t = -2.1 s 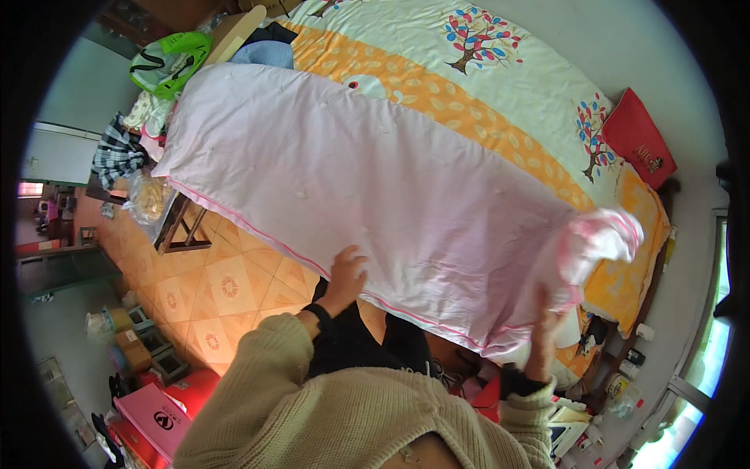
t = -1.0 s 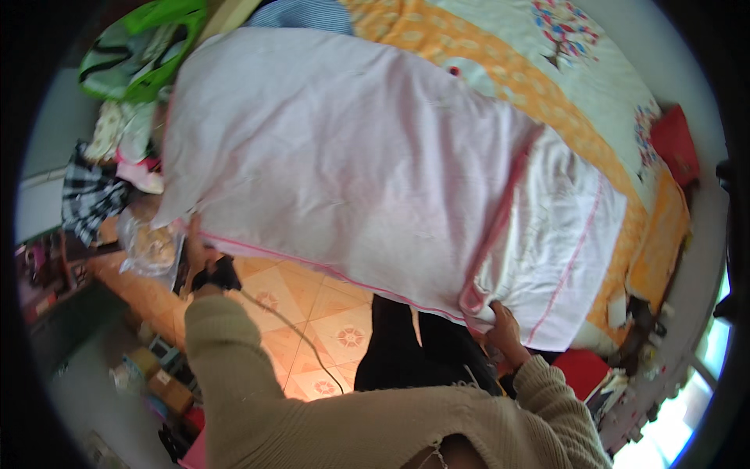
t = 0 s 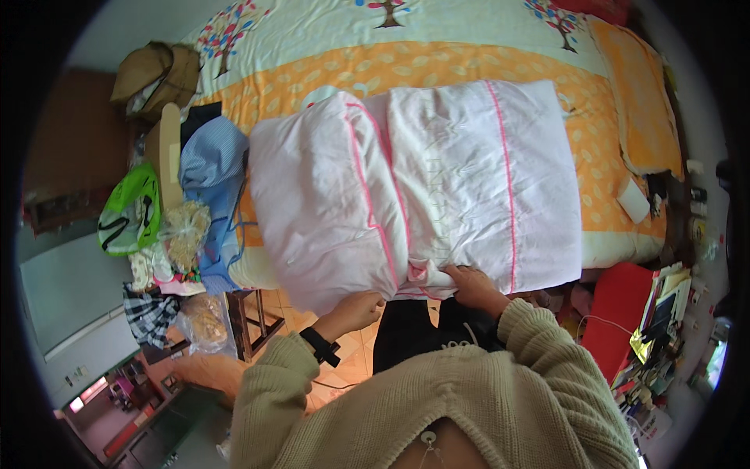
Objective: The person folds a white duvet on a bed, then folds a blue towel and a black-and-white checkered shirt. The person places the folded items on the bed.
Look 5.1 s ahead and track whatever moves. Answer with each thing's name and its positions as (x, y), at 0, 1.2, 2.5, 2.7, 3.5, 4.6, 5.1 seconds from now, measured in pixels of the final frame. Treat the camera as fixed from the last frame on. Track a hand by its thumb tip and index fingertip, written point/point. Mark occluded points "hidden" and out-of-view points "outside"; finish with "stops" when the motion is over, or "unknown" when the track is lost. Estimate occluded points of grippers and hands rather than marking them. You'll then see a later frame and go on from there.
pale pink duvet: (410, 193) (433, 201) (389, 192) (389, 191) (388, 191) (423, 200) (427, 194)
left hand: (376, 307)/(382, 297) (509, 207)/(487, 196) (388, 289)/(375, 262) (372, 289)/(365, 273) (416, 294)/(417, 269) (303, 272)/(293, 257) (302, 275)/(287, 251)
right hand: (457, 289)/(445, 270) (582, 199)/(581, 210) (334, 208)/(356, 172) (347, 218)/(359, 175) (357, 143)/(350, 121) (564, 223)/(588, 221) (579, 216)/(582, 209)

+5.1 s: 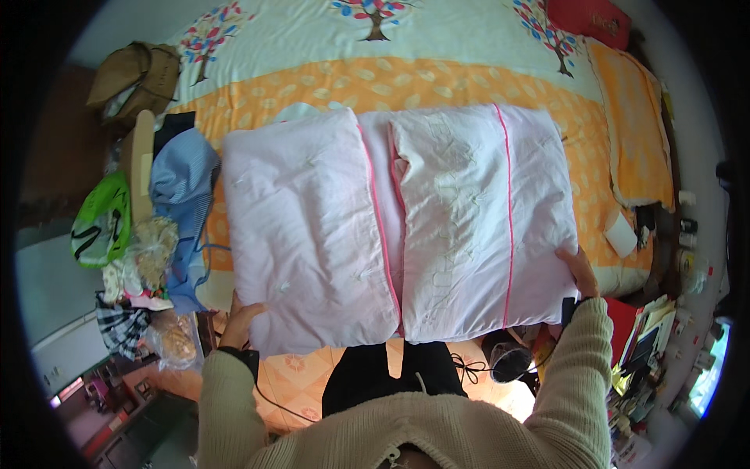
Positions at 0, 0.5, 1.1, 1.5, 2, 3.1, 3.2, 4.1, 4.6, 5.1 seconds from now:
pale pink duvet: (396, 225) (377, 229) (298, 229) (313, 223) (324, 216) (381, 16) (378, 19) (361, 12) (353, 18) (353, 18)
blue checked apron: (184, 199) (184, 199) (184, 199) (184, 199) (184, 199) (184, 199) (184, 199) (184, 199) (184, 199) (202, 206)
left hand: (263, 308)/(250, 280) (278, 298)/(265, 272) (228, 301)/(244, 290) (237, 237)/(245, 220) (232, 244)/(240, 225) (264, 50)/(268, 53) (274, 41)/(274, 45) (304, 54)/(301, 53) (213, 155)/(187, 164) (214, 206)/(215, 210)
right hand: (559, 250)/(562, 241) (508, 259)/(512, 233) (312, 346)/(305, 340) (456, 230)/(454, 243) (433, 208)/(421, 211) (509, 41)/(512, 50) (505, 34)/(504, 45) (519, 57)/(519, 65) (518, 85)/(519, 92) (441, 158)/(441, 151)

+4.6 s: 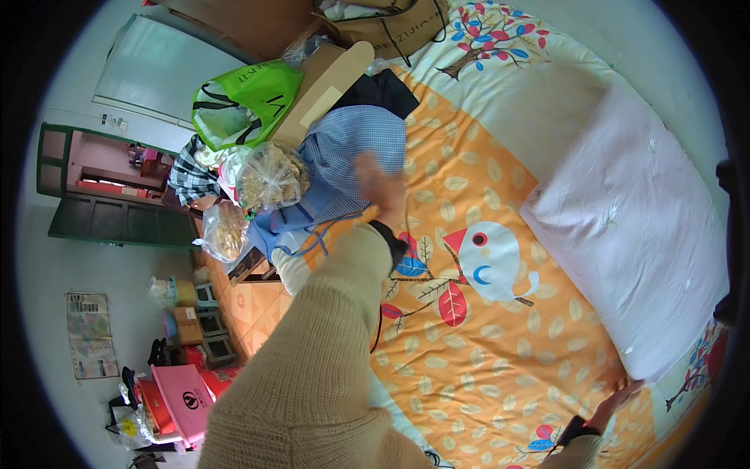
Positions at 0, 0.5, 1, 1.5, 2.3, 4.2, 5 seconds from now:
blue checked apron: (346, 164) (346, 197) (342, 241) (335, 241) (368, 305) (313, 418) (318, 376)
knotted clear bag of pale dried food: (272, 177) (272, 177) (272, 177) (283, 191) (215, 260) (313, 239) (313, 239)
left hand: (400, 168)/(368, 151) (358, 209)/(356, 212) (329, 265)/(329, 246) (309, 218)/(312, 211) (231, 258)/(229, 253) (371, 297)/(389, 282) (275, 370)/(306, 343)
right hand: (641, 381)/(637, 378) (541, 382)/(547, 373) (400, 388)/(406, 380) (347, 314)/(374, 312) (500, 409)/(498, 380) outside (405, 393)/(417, 386)

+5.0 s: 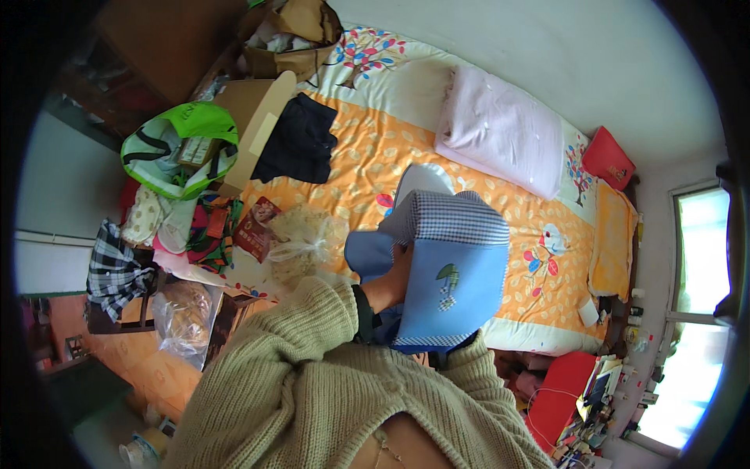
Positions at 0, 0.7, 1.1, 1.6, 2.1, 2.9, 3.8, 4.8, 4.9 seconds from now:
blue checked apron: (445, 264) (403, 264) (380, 239) (365, 206) (271, 260) (345, 126) (356, 245) (341, 246) (340, 252)
left hand: (438, 267)/(438, 234) (345, 199)/(363, 192) (208, 156)/(218, 147) (179, 170)/(190, 162) (164, 217)/(173, 207) (97, 113)/(105, 111) (229, 249)/(216, 241) (261, 286)/(261, 286) (265, 287)/(266, 287)
right hand: (451, 290)/(450, 285) (478, 287)/(477, 277) (565, 232)/(565, 217) (515, 222)/(514, 213) (384, 299)/(384, 297) (590, 80)/(584, 85) (451, 294)/(470, 292) (473, 321)/(480, 311) (466, 317)/(483, 299)

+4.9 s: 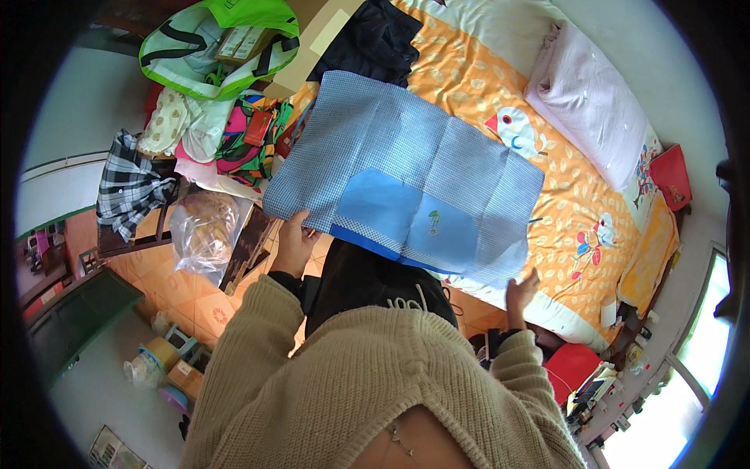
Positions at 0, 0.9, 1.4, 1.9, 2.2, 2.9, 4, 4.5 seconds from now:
blue checked apron: (408, 182) (505, 153) (463, 116) (335, 147) (233, 321) (112, 360) (96, 229) (90, 223)
left hand: (311, 207)/(311, 206) (368, 156)/(372, 173) (372, 157)/(360, 156) (373, 198)/(326, 161) (227, 314)/(203, 303) (123, 360)/(116, 357) (111, 244)/(106, 241) (100, 254)/(96, 249)
right hand: (513, 282)/(534, 270) (579, 142)/(567, 104) (639, 84)/(624, 38) (674, 184)/(616, 25) (477, 352)/(499, 116) (120, 276)/(123, 274) (168, 173)/(182, 151) (127, 150)/(135, 147)

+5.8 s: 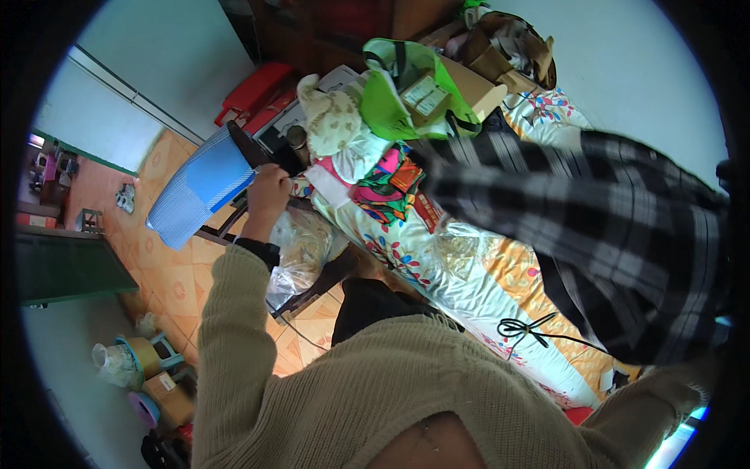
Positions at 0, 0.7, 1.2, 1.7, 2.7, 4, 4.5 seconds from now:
black-and-white checkered shirt: (609, 223) (578, 287) (556, 277) stops
folded black garment: (495, 122) (495, 122) (495, 122) (495, 122) (526, 152) (516, 239) (508, 241)
left hand: (285, 179)/(283, 177) (340, 179)/(335, 177) (370, 214)/(360, 209) (425, 192)/(421, 185) (503, 166)/(498, 162) (473, 236)/(470, 230) (489, 226)/(497, 207)
right hand: (681, 263)/(679, 259) (607, 262)/(604, 259) (508, 273)/(509, 270) (497, 268)/(496, 267) (524, 226)/(511, 224) (511, 270)/(526, 259) (474, 290)/(485, 275)

